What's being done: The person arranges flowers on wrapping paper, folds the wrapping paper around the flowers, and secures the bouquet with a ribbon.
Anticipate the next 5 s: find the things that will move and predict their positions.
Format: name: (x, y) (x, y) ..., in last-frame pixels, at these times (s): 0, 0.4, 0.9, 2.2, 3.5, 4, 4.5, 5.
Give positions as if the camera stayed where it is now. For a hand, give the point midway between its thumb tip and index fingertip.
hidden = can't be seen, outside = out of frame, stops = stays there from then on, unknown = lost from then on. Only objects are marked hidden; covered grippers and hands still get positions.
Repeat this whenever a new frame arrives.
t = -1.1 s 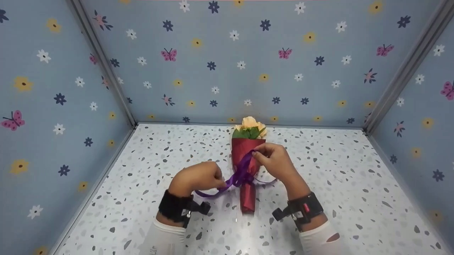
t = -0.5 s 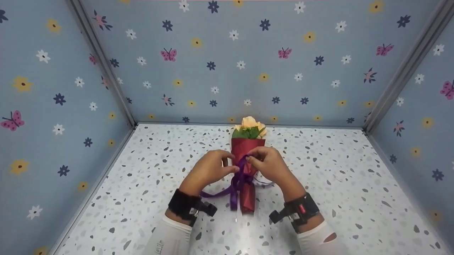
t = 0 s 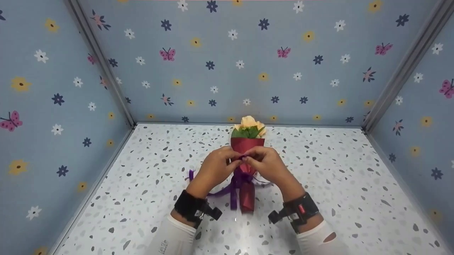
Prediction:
right hand: (238, 155) (240, 158) (235, 191) (239, 184) (239, 170) (240, 169) (241, 171) (243, 163)

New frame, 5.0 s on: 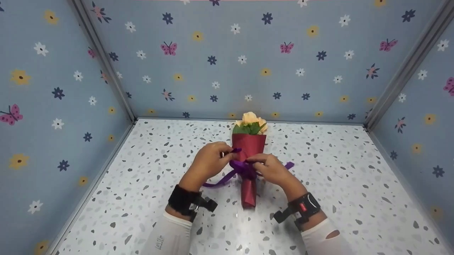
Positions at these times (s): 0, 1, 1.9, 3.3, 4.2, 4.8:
left hand: (230, 153) (208, 162) (199, 168) (201, 163) (236, 165) (207, 166)
right hand: (245, 159) (267, 163) (285, 176) (288, 177) (284, 173) (285, 173)

